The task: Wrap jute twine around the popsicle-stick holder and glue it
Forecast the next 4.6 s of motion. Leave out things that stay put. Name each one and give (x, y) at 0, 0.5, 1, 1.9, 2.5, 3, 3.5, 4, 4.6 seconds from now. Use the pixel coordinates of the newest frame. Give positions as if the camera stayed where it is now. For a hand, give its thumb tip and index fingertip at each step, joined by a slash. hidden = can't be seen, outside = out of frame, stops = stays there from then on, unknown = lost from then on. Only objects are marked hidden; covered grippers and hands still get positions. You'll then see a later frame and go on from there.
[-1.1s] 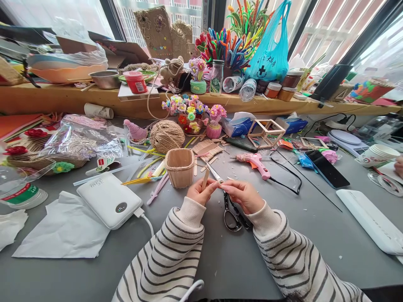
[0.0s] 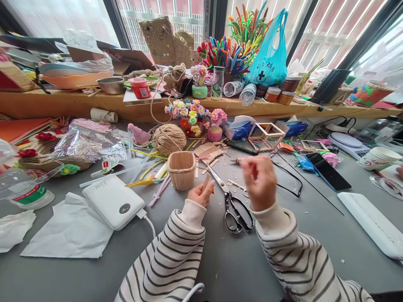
wooden popsicle stick: (206, 182) (206, 182) (208, 183) (205, 183) (218, 185) (220, 181) (179, 162) (179, 161) (185, 158)
left hand: (216, 181)/(212, 193) (216, 182)/(211, 193) (218, 183)/(211, 195) (202, 174)/(207, 194) (217, 182)/(222, 189) (216, 188)/(214, 188) (177, 173)/(174, 163) (184, 172)/(179, 170) (181, 171)/(175, 158)
right hand: (245, 171)/(244, 174) (215, 192)/(215, 189) (217, 191)/(216, 195) (238, 172)/(236, 172) (223, 180)/(221, 181) (228, 172)/(226, 175) (179, 149)/(182, 152) (178, 153)/(176, 162) (193, 142)/(193, 145)

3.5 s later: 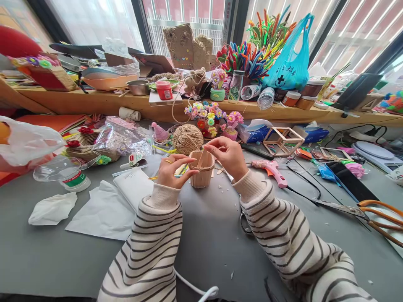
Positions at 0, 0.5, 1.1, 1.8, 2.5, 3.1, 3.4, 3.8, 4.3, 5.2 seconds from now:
wooden popsicle stick: (200, 159) (200, 158) (207, 155) (222, 181) (214, 174) (222, 177) (221, 178) (222, 179) (222, 179) (220, 173)
black-handled scissors: (244, 221) (244, 221) (244, 221) (244, 221) (244, 221) (244, 221) (244, 221) (244, 221) (244, 221) (241, 198)
left hand: (196, 170)/(194, 160) (202, 169)/(197, 167) (202, 167)/(196, 155) (223, 182)/(228, 185) (222, 174)/(222, 174) (214, 174)/(209, 167) (213, 175)/(207, 170) (212, 175)/(202, 173) (216, 177)/(207, 172) (219, 176)/(220, 175)
right hand: (202, 146)/(204, 150) (200, 150)/(197, 158) (216, 141)/(216, 143) (226, 155)/(217, 163) (226, 181)/(227, 183) (232, 182)/(234, 186) (233, 182)/(234, 187) (233, 183)/(235, 187) (233, 184)/(235, 189) (246, 218)/(247, 209)

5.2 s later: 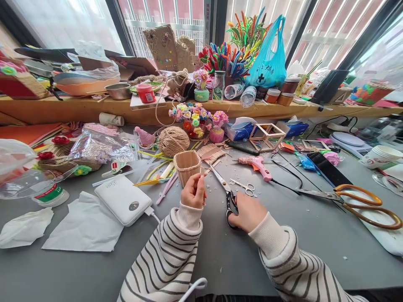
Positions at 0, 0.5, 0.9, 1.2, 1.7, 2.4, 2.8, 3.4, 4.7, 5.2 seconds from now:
wooden popsicle stick: (205, 174) (211, 169) (212, 167) (207, 174) (206, 175) (199, 175) (202, 174) (209, 178) (215, 182) (216, 183)
black-handled scissors: (229, 196) (243, 190) (241, 193) (243, 193) (222, 172) (219, 176) stops
small silver scissors: (244, 187) (244, 187) (244, 187) (244, 187) (244, 187) (244, 187) (244, 187) (248, 187) (220, 194) (221, 193)
left hand: (204, 177)/(206, 176) (204, 177)/(208, 179) (209, 177)/(209, 186) (206, 177)/(207, 185) (206, 177)/(208, 185) (197, 177)/(201, 184) (203, 178)/(206, 185) (209, 180)/(211, 188) (213, 183)/(215, 192) (215, 184)/(215, 194)
right hand: (235, 215)/(235, 206) (243, 202)/(240, 204) (246, 208)/(236, 212) (246, 208)/(239, 213) (219, 185)/(225, 187) (339, 195)/(336, 198) (295, 189)/(293, 188) (254, 193)/(257, 194) (215, 202)/(230, 207) (218, 203)/(233, 207)

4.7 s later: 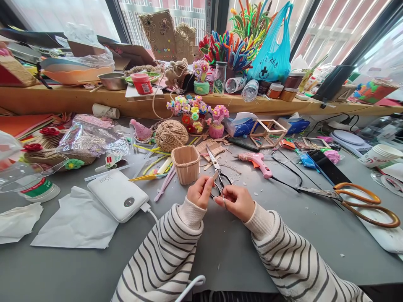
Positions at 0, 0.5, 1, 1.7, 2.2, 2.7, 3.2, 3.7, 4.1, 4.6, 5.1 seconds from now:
small silver scissors: (220, 191) (221, 191) (222, 190) (223, 191) (223, 190) (223, 190) (223, 191) (224, 190) (223, 191) (220, 192) (239, 178)
right hand: (213, 199)/(229, 203) (217, 200)/(232, 204) (218, 200)/(234, 204) (217, 200)/(233, 204) (216, 200)/(234, 205) (219, 201)/(233, 205) (221, 200)/(235, 203) (218, 202)/(232, 207) (216, 203)/(231, 206) (213, 211)/(227, 208) (235, 187)/(242, 186)

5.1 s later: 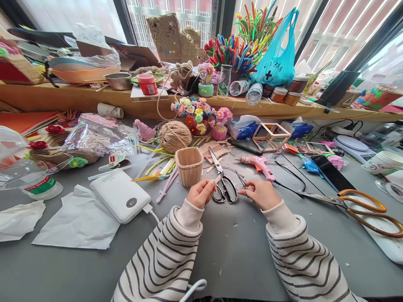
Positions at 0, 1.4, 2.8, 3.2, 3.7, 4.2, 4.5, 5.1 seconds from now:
wooden popsicle stick: (217, 180) (222, 187) (224, 188) (219, 180) (210, 176) (215, 170) (219, 162) (219, 166)
black-handled scissors: (221, 175) (221, 175) (221, 175) (221, 175) (219, 170) (241, 178) (239, 178) (238, 187)
left hand: (216, 180)/(215, 191) (222, 189)/(222, 199) (223, 191)/(223, 194) (218, 187)/(219, 188) (210, 180)/(213, 184) (215, 171)/(216, 181) (221, 165)/(221, 175) (221, 166)/(222, 174)
right hand: (237, 190)/(244, 190) (223, 180)/(226, 186) (228, 180)/(229, 194) (229, 177)/(228, 191) (215, 189)/(220, 188) (241, 191)/(237, 192) (254, 199)/(235, 193) (262, 216)/(239, 206)

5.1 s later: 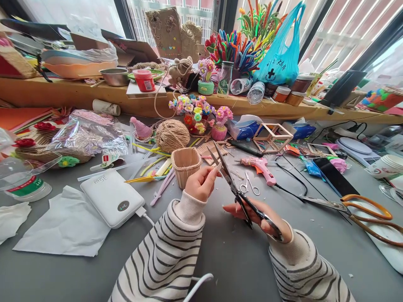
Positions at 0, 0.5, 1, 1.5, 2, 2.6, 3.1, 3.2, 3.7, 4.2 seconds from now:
wooden popsicle stick: (218, 169) (218, 170) (220, 173) (222, 178) stops
black-handled scissors: (237, 192) (237, 193) (237, 196) (240, 203) stops
left hand: (220, 169)/(220, 177) (221, 171)/(222, 179) (222, 173)/(222, 183) (223, 179)/(222, 189) (225, 179)/(222, 190) (225, 178)/(221, 189) (224, 176)/(222, 188) (223, 176)/(221, 187) (224, 178)/(221, 189) (225, 180)/(221, 190)
right hand: (263, 225)/(237, 212) (264, 231)/(237, 213) (256, 229)/(237, 215) (244, 227)/(245, 222) (242, 222)/(251, 223) (240, 214)/(242, 225) (235, 221)/(240, 222) (235, 221)/(240, 222) (239, 221)/(242, 220) (238, 223)/(243, 220)

